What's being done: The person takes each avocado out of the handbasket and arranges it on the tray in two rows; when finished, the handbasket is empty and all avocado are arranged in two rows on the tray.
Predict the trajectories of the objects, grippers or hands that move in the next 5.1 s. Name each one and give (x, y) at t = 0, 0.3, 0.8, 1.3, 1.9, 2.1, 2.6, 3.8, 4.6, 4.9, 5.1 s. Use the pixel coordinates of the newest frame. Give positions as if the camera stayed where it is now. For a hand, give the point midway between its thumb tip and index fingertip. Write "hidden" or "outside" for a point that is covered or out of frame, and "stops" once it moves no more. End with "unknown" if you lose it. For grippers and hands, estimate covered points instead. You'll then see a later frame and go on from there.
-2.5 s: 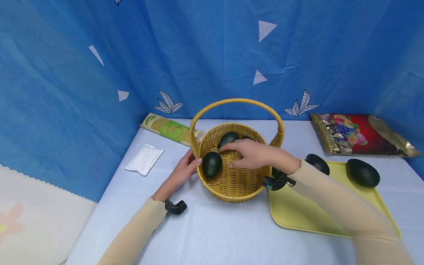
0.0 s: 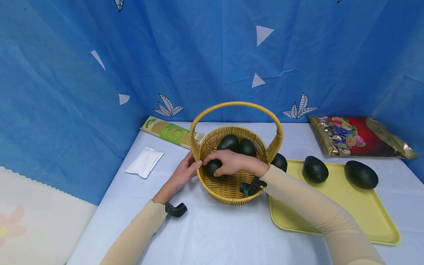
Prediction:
dark green avocado: (213, 167) (214, 168) (224, 167) (244, 167) (276, 175) (286, 177) (289, 191) (281, 202) stops
right hand: (208, 171) (209, 171) (217, 170) (237, 169) (271, 175) (281, 176) (286, 188) (282, 195) (283, 197) (283, 193) (283, 192)

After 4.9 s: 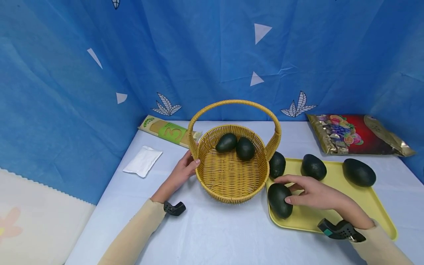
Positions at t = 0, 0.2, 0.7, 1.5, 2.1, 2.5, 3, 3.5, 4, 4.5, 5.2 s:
dark green avocado: (245, 149) (245, 149) (245, 149) (245, 149) (242, 147) (243, 149) (243, 152) (243, 157) stops
right hand: (281, 192) (282, 191) (285, 185) (246, 161) (235, 146) (235, 145) (236, 149) (235, 155) stops

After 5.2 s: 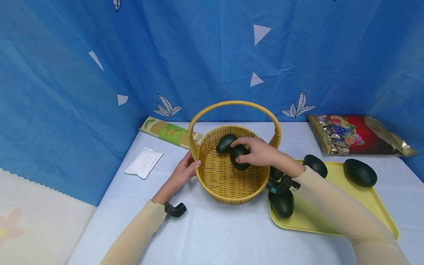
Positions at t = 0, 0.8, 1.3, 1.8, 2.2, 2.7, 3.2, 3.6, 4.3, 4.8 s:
dark green avocado: (240, 157) (246, 159) (258, 163) (275, 171) (295, 179) (316, 192) (323, 201) (326, 204) (326, 203) (320, 204)
right hand: (234, 153) (245, 153) (257, 159) (275, 168) (297, 174) (317, 185) (323, 193) (325, 198) stops

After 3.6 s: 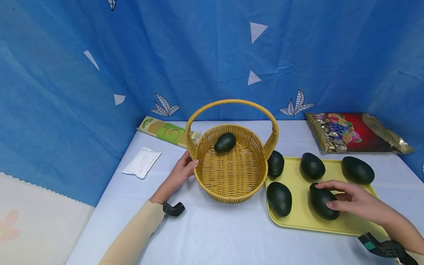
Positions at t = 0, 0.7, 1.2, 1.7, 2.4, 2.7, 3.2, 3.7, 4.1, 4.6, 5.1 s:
dark green avocado: (324, 202) (324, 201) (318, 202) (316, 200) (314, 198) (312, 199) (325, 203) (325, 204) stops
right hand: (323, 196) (322, 197) (321, 196) (323, 193) (322, 189) (313, 190) (324, 192) (323, 193) (323, 193) (328, 190) (329, 174)

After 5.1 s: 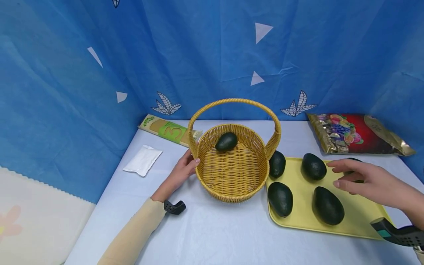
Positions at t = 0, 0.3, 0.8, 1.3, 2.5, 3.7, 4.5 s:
dark green avocado: (227, 142) (227, 142) (227, 142) (227, 142) (225, 143) (234, 152) (268, 168)
right hand: (331, 175) (313, 168) (268, 164) (235, 146) (220, 141) (230, 152) (269, 171)

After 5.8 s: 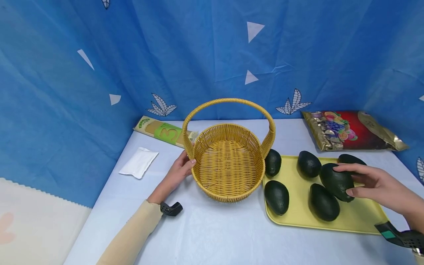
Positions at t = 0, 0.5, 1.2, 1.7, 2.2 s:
dark green avocado: (337, 182) (359, 196) (370, 207) (368, 205) hidden
right hand: (340, 180) (361, 194) (378, 203) (373, 194) unknown

